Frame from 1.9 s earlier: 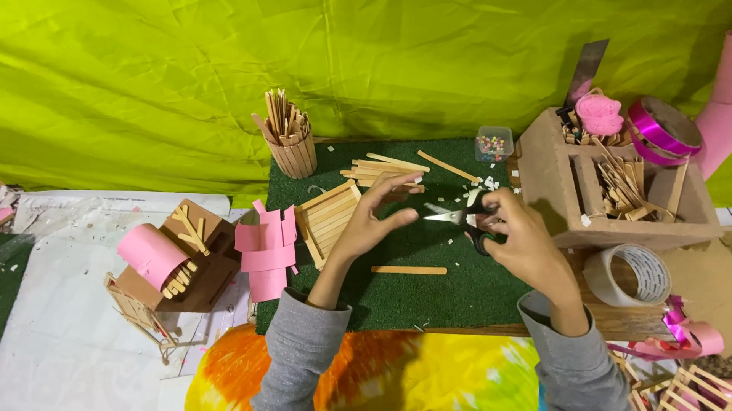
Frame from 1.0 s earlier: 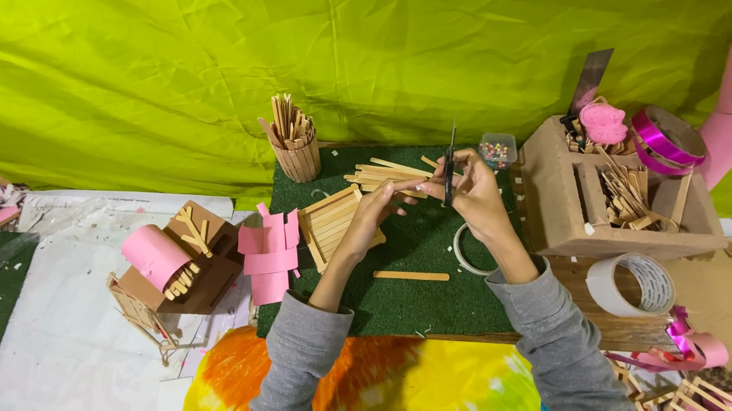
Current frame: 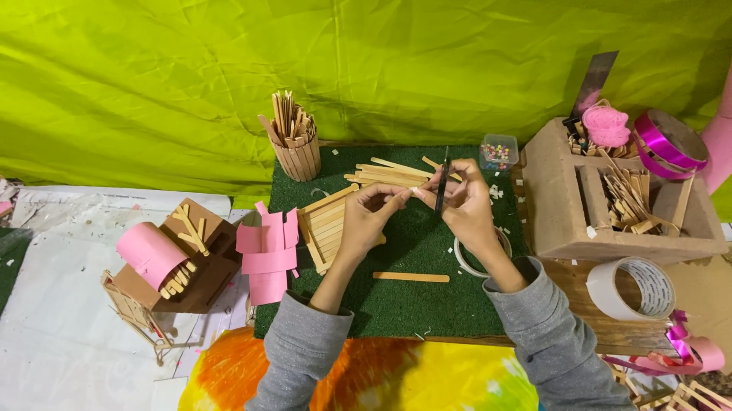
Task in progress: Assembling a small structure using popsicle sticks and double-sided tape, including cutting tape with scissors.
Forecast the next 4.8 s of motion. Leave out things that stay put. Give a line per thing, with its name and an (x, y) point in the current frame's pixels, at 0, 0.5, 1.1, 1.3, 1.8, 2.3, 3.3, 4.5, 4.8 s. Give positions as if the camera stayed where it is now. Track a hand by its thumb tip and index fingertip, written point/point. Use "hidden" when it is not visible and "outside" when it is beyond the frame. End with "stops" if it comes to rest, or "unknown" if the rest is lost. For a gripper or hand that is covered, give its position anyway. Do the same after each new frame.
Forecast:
black and green scissors: (443, 182) (441, 183) (418, 203) (412, 202) (414, 205) (412, 206) (411, 205) (425, 199) (436, 197)
small white tape piece: (411, 188) (411, 191) (389, 173) (389, 173) (393, 176) (391, 175) (387, 174) (380, 177) (375, 150)
left hand: (412, 195)/(409, 188) (413, 197)/(409, 191) (385, 179)/(388, 175) (384, 178)/(387, 175) (388, 182)/(390, 177) (387, 182)/(388, 178) (385, 180)/(384, 176) (382, 180)/(385, 178) (393, 182)/(375, 150)
right hand: (419, 193)/(441, 172) (419, 196)/(438, 172) (410, 229)/(414, 209) (404, 233)/(405, 216) (407, 231)/(408, 217) (406, 231)/(408, 218) (406, 229)/(410, 220) (422, 227)/(428, 218) (457, 210)/(457, 186)

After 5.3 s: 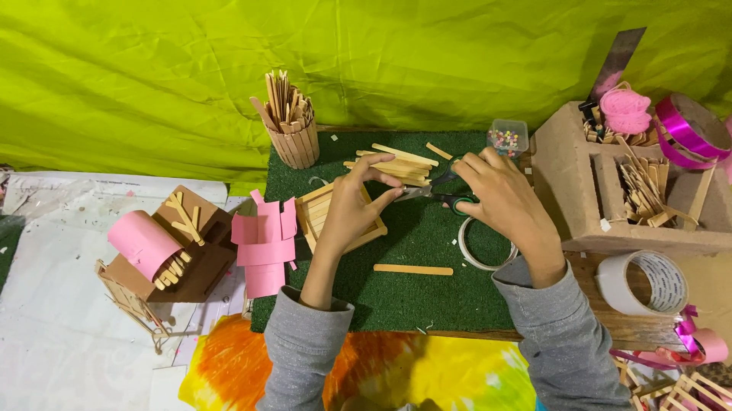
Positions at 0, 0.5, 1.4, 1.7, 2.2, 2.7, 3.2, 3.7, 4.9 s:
black and green scissors: (435, 192) (434, 199) (577, 171) (593, 172) stops
wooden popsicle stick: (413, 269) (413, 269) (413, 269) (413, 269) (413, 269) (413, 269) (413, 269) (407, 188) (387, 194)
small white tape piece: (389, 156) (398, 162) (371, 130) (382, 136) (388, 140) (394, 141) (364, 125) (385, 154) (400, 165)
small white tape piece: hidden hidden hidden hidden hidden hidden hidden (418, 176) (414, 196)
left hand: (401, 194)/(395, 157) (402, 207)/(404, 168) (382, 167)/(370, 133) (373, 163)/(383, 136) (358, 166)/(384, 140) (375, 176)/(391, 142) (382, 165)/(361, 126) (408, 188)/(391, 152) (408, 198)/(403, 165)
right hand: (460, 204)/(456, 175) (459, 210)/(452, 182) (587, 199)/(615, 169) (604, 197)/(628, 167) (467, 173)/(466, 161) (421, 178)/(419, 173) (408, 227)/(399, 222) (420, 202)/(420, 178) (424, 198)/(420, 198)

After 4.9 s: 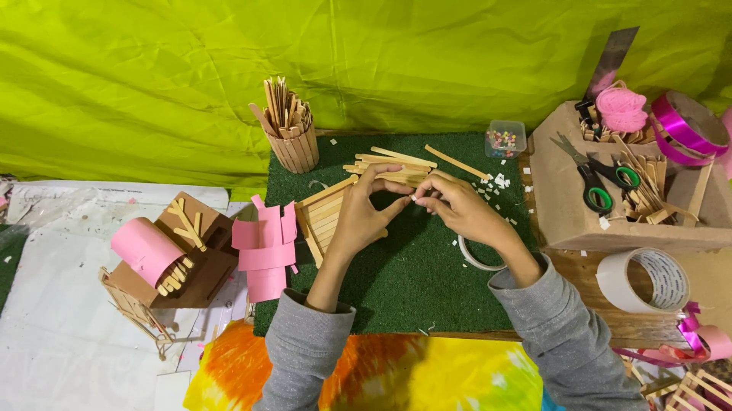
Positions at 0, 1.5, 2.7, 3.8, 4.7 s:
wooden popsicle stick: (387, 196) (385, 188) (386, 195) (387, 192) (415, 194)
small white tape piece: (398, 167) (372, 149) (382, 156) (376, 163) (380, 166)
left hand: (408, 200)/(401, 167) (403, 189)/(370, 152) (405, 200)/(382, 157) (399, 194)/(375, 168) (401, 197)/(380, 171)
right hand: (424, 199)/(419, 199) (418, 195)/(411, 185) (414, 193)/(412, 191) stops

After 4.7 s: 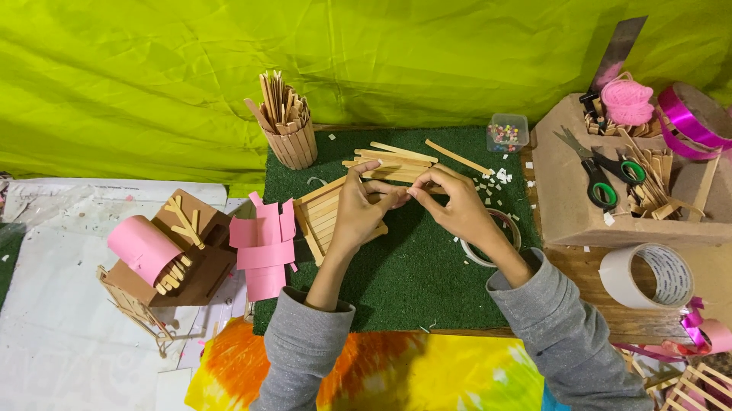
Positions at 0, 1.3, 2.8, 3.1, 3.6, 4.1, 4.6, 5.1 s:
wooden popsicle stick: (415, 191) (414, 194) (428, 193) (430, 193) (432, 196) (419, 187) (409, 181) (417, 188)
small white tape piece: (380, 162) (377, 160) (416, 172) (419, 172) (424, 168) (430, 166) (428, 169) (410, 193)
left hand: (401, 194)/(379, 167) (407, 198)/(377, 163) (416, 199)/(415, 174) (419, 203)/(417, 173) (420, 204)/(422, 167) (408, 194)/(408, 184) (404, 189)/(400, 167) (402, 194)/(391, 160)
right hand: (414, 191)/(414, 191) (421, 195)/(412, 189) (417, 178)/(418, 174) (418, 175)/(420, 172) (425, 173)/(428, 171) (435, 169)/(434, 168) (431, 173)/(431, 170) (418, 196)/(415, 195)

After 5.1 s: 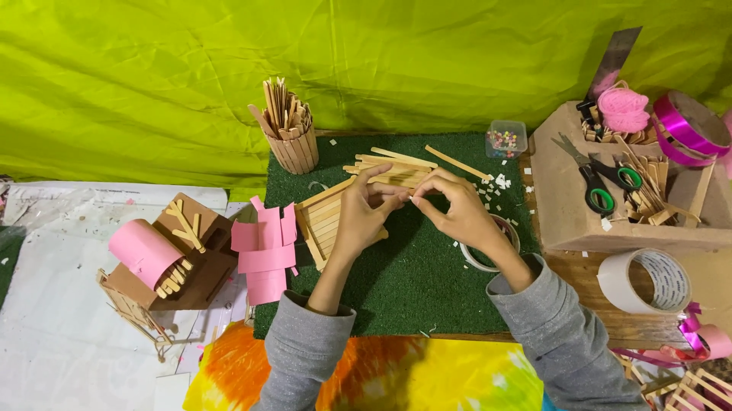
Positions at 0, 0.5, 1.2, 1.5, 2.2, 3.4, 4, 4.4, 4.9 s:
wooden popsicle stick: (417, 193) (426, 196) (429, 198) (433, 189) (432, 185) (410, 225) stops
small white tape piece: (411, 198) (410, 195) (410, 195) (424, 187) (460, 169) (428, 186) stops
left hand: (402, 199)/(392, 165) (403, 198)/(387, 166) (406, 198)/(382, 165) (396, 192)/(372, 162) (409, 207)/(403, 182) (422, 216)/(426, 198) (423, 212)/(424, 185) stops
right hand: (418, 201)/(416, 200) (418, 198)/(416, 198) (415, 200)/(414, 199) (430, 195)/(436, 186) (461, 162)/(468, 151) (432, 188)/(431, 175) (428, 184)/(426, 181) (428, 182)/(425, 183) (429, 184)/(428, 176)

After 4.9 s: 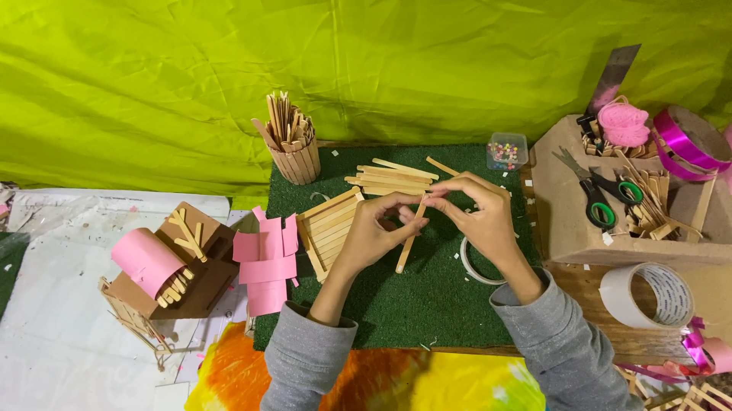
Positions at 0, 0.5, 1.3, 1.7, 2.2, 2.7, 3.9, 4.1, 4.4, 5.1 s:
small white tape piece: (399, 269) (395, 267) (375, 268) (376, 268) (376, 269) (376, 269) (373, 271) (372, 269) (372, 268) (379, 269)
left hand: (425, 224)/(425, 199) (425, 224)/(428, 202) (422, 224)/(426, 209) (418, 220)/(422, 206) (418, 221)/(421, 207) (420, 221)/(423, 208) (423, 229)/(424, 217) (423, 228)/(421, 218) (422, 226)/(423, 211) (426, 227)/(428, 214)
right hand: (429, 197)/(428, 189) (434, 198)/(426, 197) (433, 206)/(426, 204) (429, 207)/(421, 202) (431, 209)/(421, 204) (429, 213)/(422, 204) (428, 217)/(419, 205) (431, 210)/(420, 208) (432, 211)/(423, 201) (434, 210)/(428, 205)

